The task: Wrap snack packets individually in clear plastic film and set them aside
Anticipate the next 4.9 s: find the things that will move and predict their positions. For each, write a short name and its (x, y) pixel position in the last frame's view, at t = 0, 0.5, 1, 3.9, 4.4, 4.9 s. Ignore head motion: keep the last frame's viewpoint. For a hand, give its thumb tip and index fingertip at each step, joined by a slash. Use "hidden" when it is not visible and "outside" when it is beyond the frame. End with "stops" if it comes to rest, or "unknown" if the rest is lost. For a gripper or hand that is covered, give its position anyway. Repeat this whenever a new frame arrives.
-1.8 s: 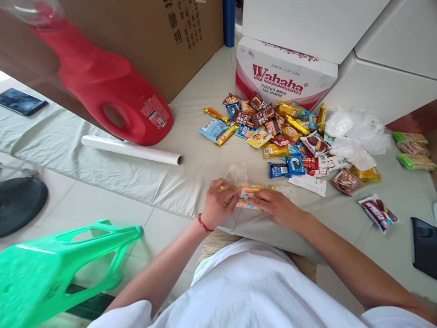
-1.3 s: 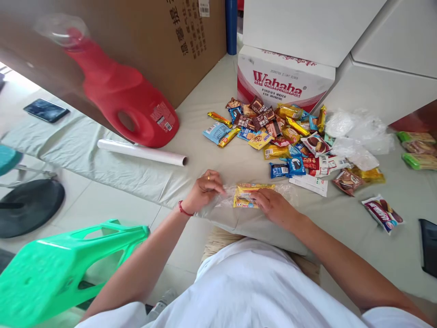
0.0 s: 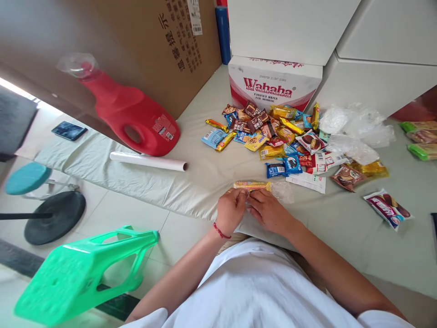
yellow snack packets: (250, 189) (253, 191) (268, 193) (392, 123) stops
clear plastic film sheet: (259, 190) (258, 191) (268, 193) (392, 123) stops
left hand: (243, 193)/(250, 196) (246, 191)/(236, 183) (264, 203)/(265, 209) unknown
right hand: (248, 209)/(241, 201) (278, 187)/(280, 182) (277, 192)/(271, 189) (383, 131)/(388, 121) (434, 137)/(424, 137) (346, 139)/(351, 140)

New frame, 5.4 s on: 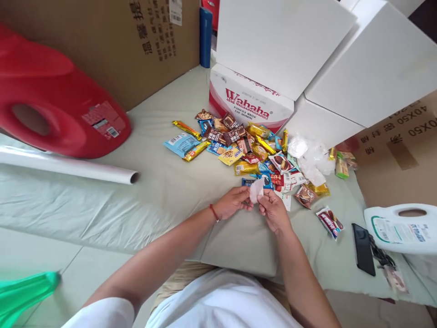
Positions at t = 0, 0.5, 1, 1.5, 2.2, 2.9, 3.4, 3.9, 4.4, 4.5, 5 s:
clear plastic film sheet: (257, 190) (263, 208) (253, 207) (250, 202) (249, 200) (257, 204) (252, 194) (254, 196) (245, 198) (244, 200) (260, 201)
left hand: (256, 192)/(254, 196) (258, 201)/(251, 202) (253, 194)/(248, 197) (249, 186)/(244, 188) (250, 187)/(243, 189) (251, 195)/(250, 196) (254, 197)/(247, 197) (249, 189)/(243, 191) (247, 185)/(240, 187) (248, 187)/(241, 188) (242, 187)/(238, 186)
right hand: (256, 195)/(258, 194) (260, 203)/(262, 202) (262, 203)/(261, 195) (268, 201)/(266, 203) (258, 204)/(256, 203) (272, 199)/(267, 199) (251, 201)/(255, 197) (264, 198)/(263, 194) (247, 214)/(256, 195) (252, 208)/(252, 200) (274, 197)/(279, 203)

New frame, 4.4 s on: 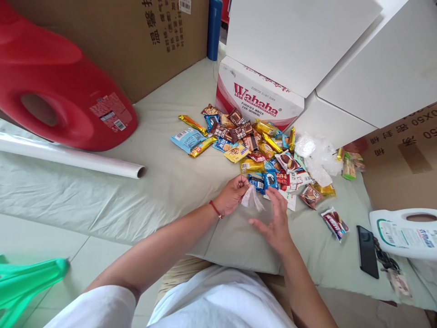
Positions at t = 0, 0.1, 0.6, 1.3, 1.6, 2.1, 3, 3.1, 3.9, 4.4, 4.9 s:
clear plastic film sheet: (251, 197) (250, 199) (266, 201) (273, 195) (266, 198) (268, 201) (274, 194) (272, 195) (271, 196) (248, 230) (230, 221)
left hand: (256, 184)/(247, 186) (256, 186)/(248, 187) (250, 186)/(246, 185) (258, 197)/(258, 203) (259, 194)/(256, 199) (253, 193)/(253, 193) (256, 187)/(251, 189) (255, 184)/(249, 186) (240, 179)/(236, 181) (195, 303)/(194, 318) (214, 246)/(203, 209)
right hand: (254, 214)/(264, 194) (259, 208)/(259, 199) (282, 198)/(287, 203) (293, 197)/(286, 194) (267, 200)/(269, 199) (281, 209)/(283, 209) (297, 208)/(298, 206) (300, 209)/(301, 208) (305, 214)/(306, 215) (286, 204)/(285, 205) (261, 184)/(260, 185)

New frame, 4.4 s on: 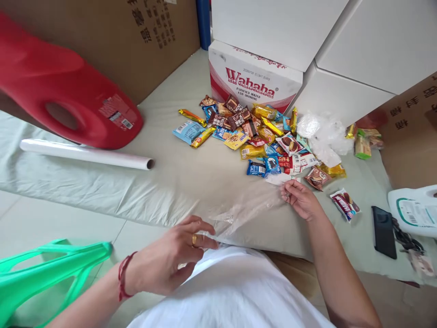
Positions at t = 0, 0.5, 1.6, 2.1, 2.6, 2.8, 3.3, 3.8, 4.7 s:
clear plastic film sheet: (246, 210) (230, 203) (232, 217) (219, 208) (246, 218) (254, 213) (273, 191) (249, 205) (233, 222)
left hand: (198, 268)/(197, 279) (215, 224)/(201, 191) (224, 203)/(218, 208) (170, 242)/(159, 250) (228, 195)/(228, 194) (232, 195)/(226, 209) (287, 221)/(266, 212) (230, 191)/(228, 197) (205, 189)/(200, 196)
right hand: (285, 185)/(286, 187) (257, 166)/(257, 168) (236, 209)/(239, 198) (258, 199)/(259, 201) (253, 201)/(256, 204) (257, 201)/(257, 206) (264, 205)/(262, 207) (253, 197)/(251, 199) (264, 225)/(256, 215)

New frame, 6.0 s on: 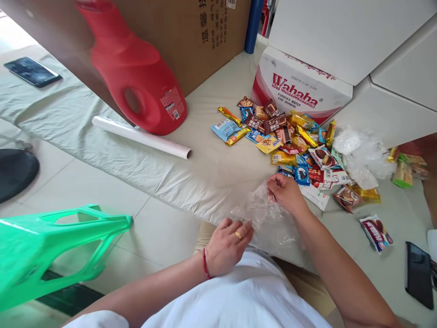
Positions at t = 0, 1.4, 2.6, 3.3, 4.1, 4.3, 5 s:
clear plastic film sheet: (268, 221) (271, 215) (254, 197) (265, 204) (263, 205) (264, 208) (250, 208)
bright blue cookie packet: (302, 175) (302, 175) (302, 175) (302, 175) (302, 175) (301, 175) (310, 186)
left hand: (246, 239)/(256, 236) (235, 210)/(244, 202) (223, 177)/(219, 160) (237, 184)/(239, 182) (238, 199)/(241, 172) (237, 203)/(240, 173) (224, 213)/(229, 180)
right hand: (265, 182)/(269, 185) (251, 178)/(250, 177) (222, 246)/(218, 225) (241, 244)/(233, 243) (310, 194)/(301, 186) (305, 184)/(297, 165) (325, 196)/(317, 182)

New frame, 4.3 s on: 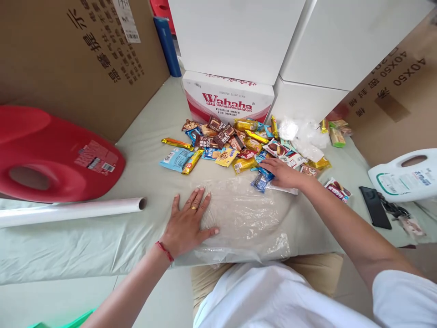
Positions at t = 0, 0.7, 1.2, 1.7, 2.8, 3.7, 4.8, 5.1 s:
clear plastic film sheet: (246, 219) (232, 226) (232, 226) (230, 225) (231, 226) (234, 222) (230, 218) (230, 220)
bright blue cookie packet: (266, 172) (277, 179) (289, 176) (290, 177) (265, 175) (235, 206) (232, 210) (233, 211)
dark blue cookie packet: (260, 182) (260, 182) (260, 182) (260, 182) (258, 180) (225, 216) (228, 217) (230, 218)
left hand: (218, 228)/(210, 195) (208, 246)/(199, 210) (207, 246)/(200, 210) (207, 244)/(201, 209) (206, 244)/(200, 211) (214, 239)/(202, 198) (205, 242)/(186, 203) (195, 265)/(204, 238)
right hand: (272, 179)/(259, 165) (291, 182)/(280, 173) (285, 178)/(284, 174) (284, 180)/(297, 172) (262, 181)/(269, 171) (237, 216)/(230, 193) (238, 219)/(226, 201) (245, 224)/(235, 206)

